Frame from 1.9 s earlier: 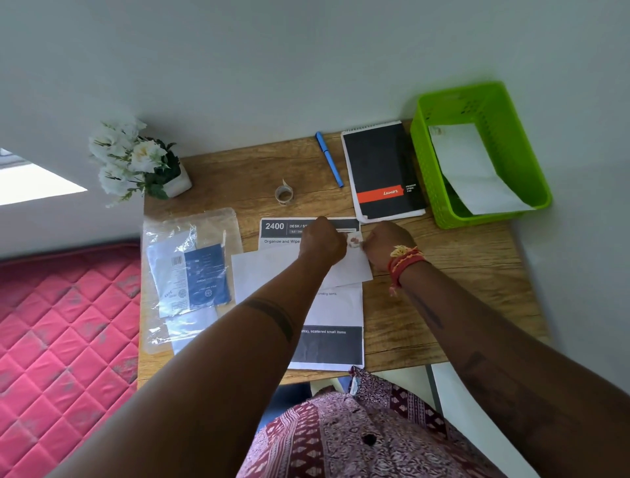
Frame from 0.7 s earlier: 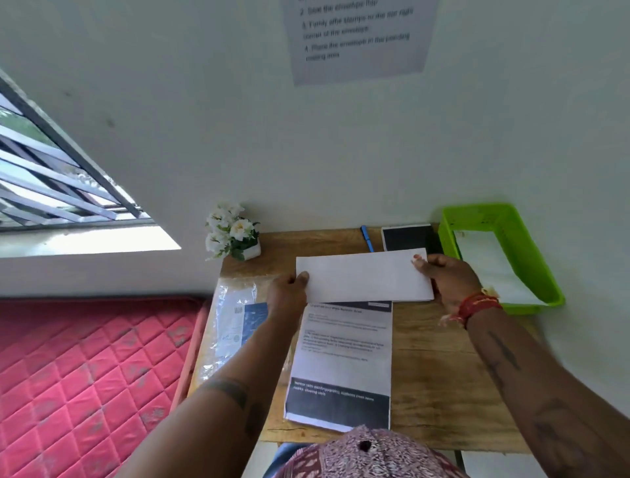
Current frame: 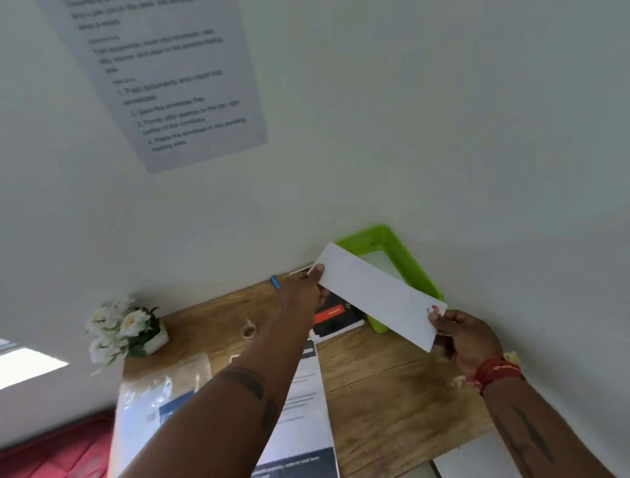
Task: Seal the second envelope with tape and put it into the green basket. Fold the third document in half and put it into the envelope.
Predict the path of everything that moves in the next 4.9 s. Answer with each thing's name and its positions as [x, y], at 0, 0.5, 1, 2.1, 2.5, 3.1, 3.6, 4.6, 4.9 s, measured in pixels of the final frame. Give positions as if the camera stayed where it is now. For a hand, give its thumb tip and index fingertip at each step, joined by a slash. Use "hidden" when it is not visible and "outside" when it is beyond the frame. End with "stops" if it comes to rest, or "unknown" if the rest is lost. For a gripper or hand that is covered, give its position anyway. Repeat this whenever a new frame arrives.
white envelope with stamp: [378, 296] [400, 289] [391, 283] stops
printed paper document: [300, 414] [300, 414] [300, 414] [282, 424] [299, 437] [317, 439] [302, 444] [304, 439] [306, 440]
left hand: [317, 267]/[320, 280] [384, 305]/[386, 298] [355, 300]/[359, 302] [268, 406]/[261, 395] [289, 428]/[281, 392] [316, 424]/[323, 378] [316, 429]/[306, 392] [333, 441]/[321, 402] [333, 440]/[321, 401]
right hand: [430, 313]/[428, 317] [424, 320]/[423, 320] [411, 311]/[407, 319] [281, 378]/[281, 342] [304, 378]/[306, 373] [348, 418]/[344, 393] [351, 439]/[343, 420] [321, 360]/[333, 357] [320, 363]/[332, 355]

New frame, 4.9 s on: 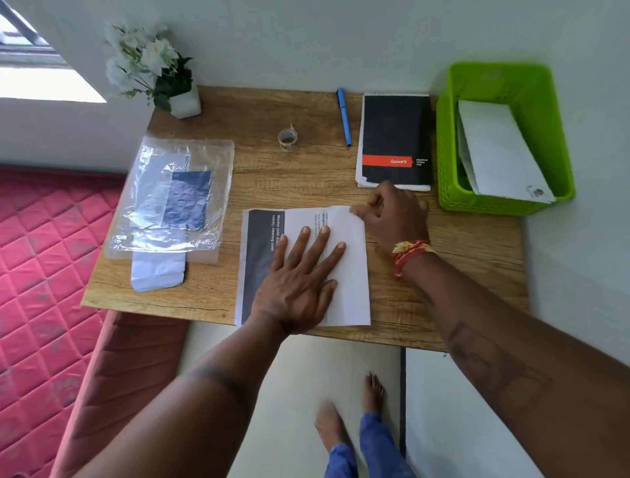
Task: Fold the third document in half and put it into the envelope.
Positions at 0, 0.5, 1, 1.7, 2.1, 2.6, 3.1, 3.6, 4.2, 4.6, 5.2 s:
printed paper document: [304, 266] [301, 271] [298, 277] [298, 273] [295, 277] [296, 276] [291, 279] [268, 279] [270, 274] stops
left hand: [332, 281]/[337, 241] [332, 280]/[334, 240] [335, 279]/[336, 240] [334, 281]/[335, 240] [327, 276]/[327, 237] [323, 276]/[325, 238] [324, 278]/[323, 243] [286, 260]/[287, 251] [294, 255]/[294, 228] [295, 262]/[295, 231] [293, 261]/[291, 229]
right hand: [354, 206]/[372, 204] [358, 278]/[380, 260] [362, 331]/[377, 287] [356, 221]/[386, 209] [375, 205]/[385, 211] [358, 237]/[365, 253] [348, 233]/[354, 232] [316, 270]/[315, 261] [315, 271]/[316, 265] [304, 246]/[318, 244] [301, 203]/[326, 197]

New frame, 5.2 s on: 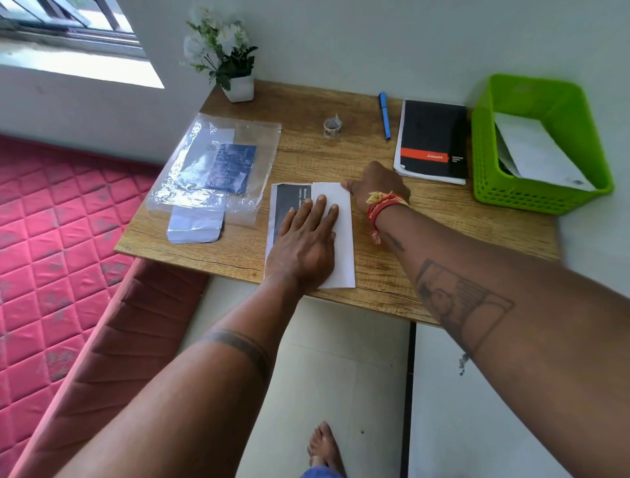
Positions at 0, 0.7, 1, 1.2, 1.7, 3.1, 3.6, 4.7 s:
left hand: [331, 229]/[331, 201] [330, 229]/[331, 201] [328, 230]/[330, 201] [329, 230]/[331, 200] [325, 228]/[319, 213] [295, 226]/[304, 210] [307, 230]/[320, 207] [306, 230]/[320, 208]
right hand: [342, 180]/[365, 179] [343, 265]/[367, 241] [345, 287]/[368, 257] [348, 236]/[364, 247] [333, 228]/[343, 240] [330, 232]/[332, 232] [327, 208]/[342, 209] [335, 279]/[356, 259]

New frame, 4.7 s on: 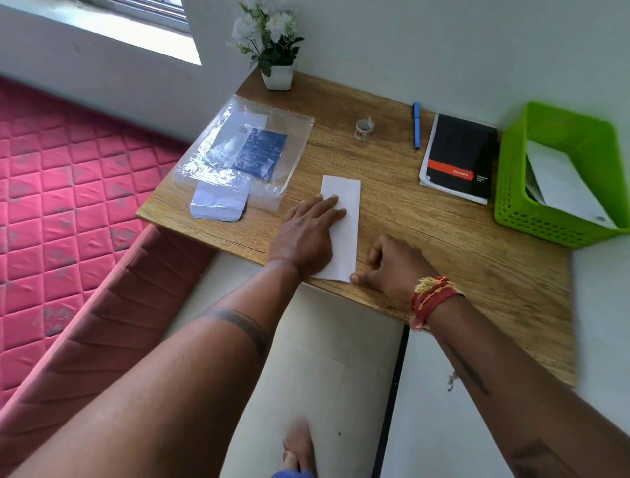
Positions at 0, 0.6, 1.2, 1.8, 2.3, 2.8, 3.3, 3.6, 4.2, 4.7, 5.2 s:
printed paper document: [339, 229] [338, 234] [338, 229] [338, 229] [338, 229] [338, 229] [338, 229] [338, 229] [338, 229] [336, 228] [361, 151]
plain white envelope: [231, 166] [231, 166] [231, 166] [233, 163] [209, 141] [166, 73] [257, 55] [284, 67] [278, 138] [257, 181] [254, 167]
left hand: [326, 224]/[342, 205] [318, 254]/[319, 219] [210, 226]/[217, 218] [196, 191]/[188, 198] [175, 139]/[176, 154] [175, 5]/outside [323, 21]/outside [357, 46]/outside [336, 141]/[346, 57] [310, 190]/[321, 118] [309, 173]/[314, 95]
right hand: [349, 277]/[371, 260] [352, 261]/[365, 263] [273, 227]/[278, 217] [233, 200]/[240, 190] [187, 177]/[196, 160] outside outside [370, 12]/[361, 12] [393, 95]/[377, 113] [336, 204]/[349, 165] [392, 137]/[394, 133]

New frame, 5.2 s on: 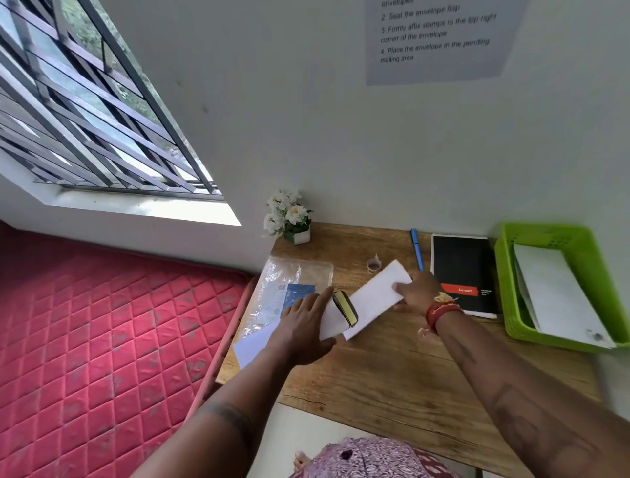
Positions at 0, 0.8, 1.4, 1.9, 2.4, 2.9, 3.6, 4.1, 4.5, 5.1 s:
printed paper document: [374, 300] [381, 219] [375, 243] [374, 248] [369, 236] [361, 245] [360, 249] hidden hidden hidden
plain white envelope: [295, 333] [293, 298] [285, 303] [290, 307] [292, 310] [301, 304] [308, 297] [322, 285] [343, 283] [374, 294]
left hand: [337, 341]/[329, 283] [337, 300]/[314, 239] [338, 304]/[312, 239] [339, 308]/[317, 242] [341, 306]/[319, 239] [350, 301]/[328, 235] [355, 295]/[336, 230] [369, 289]/[355, 222] [387, 279]/[348, 208] [354, 233]/[360, 236]
right hand: [396, 286]/[397, 279] [413, 212]/[415, 204] [416, 226]/[416, 212] [410, 216]/[402, 208] [411, 200]/[404, 193] [395, 219]/[387, 211] [371, 242]/[374, 254] [365, 256]/[365, 262] [377, 252]/[369, 255] [397, 224]/[388, 213]

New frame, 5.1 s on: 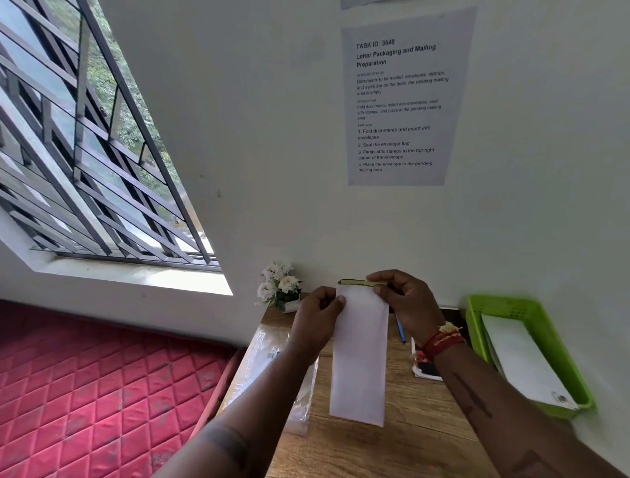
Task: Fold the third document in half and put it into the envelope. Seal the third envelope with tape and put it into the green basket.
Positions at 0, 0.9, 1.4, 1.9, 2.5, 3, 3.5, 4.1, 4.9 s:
plain white envelope: [359, 352] [351, 347] [377, 354] [405, 337] [379, 407] stops
small tape roll: [359, 333] [359, 333] [359, 333] [359, 333] [359, 333] [359, 333] [359, 333] [359, 333] [378, 361]
left hand: [341, 297]/[346, 299] [346, 284]/[352, 290] [345, 293]/[344, 294] [352, 318]/[352, 325] [328, 394]/[322, 392] [377, 419]/[373, 385] [373, 416]/[364, 380] [366, 358]/[360, 335] [378, 362]/[378, 353]
right hand: [377, 289]/[368, 280] [359, 290]/[361, 293] [387, 299]/[373, 294] [361, 353]/[367, 319] [397, 442]/[389, 404] [378, 418]/[380, 391] [387, 424]/[394, 390] [379, 388]/[382, 367] [387, 348]/[384, 347]

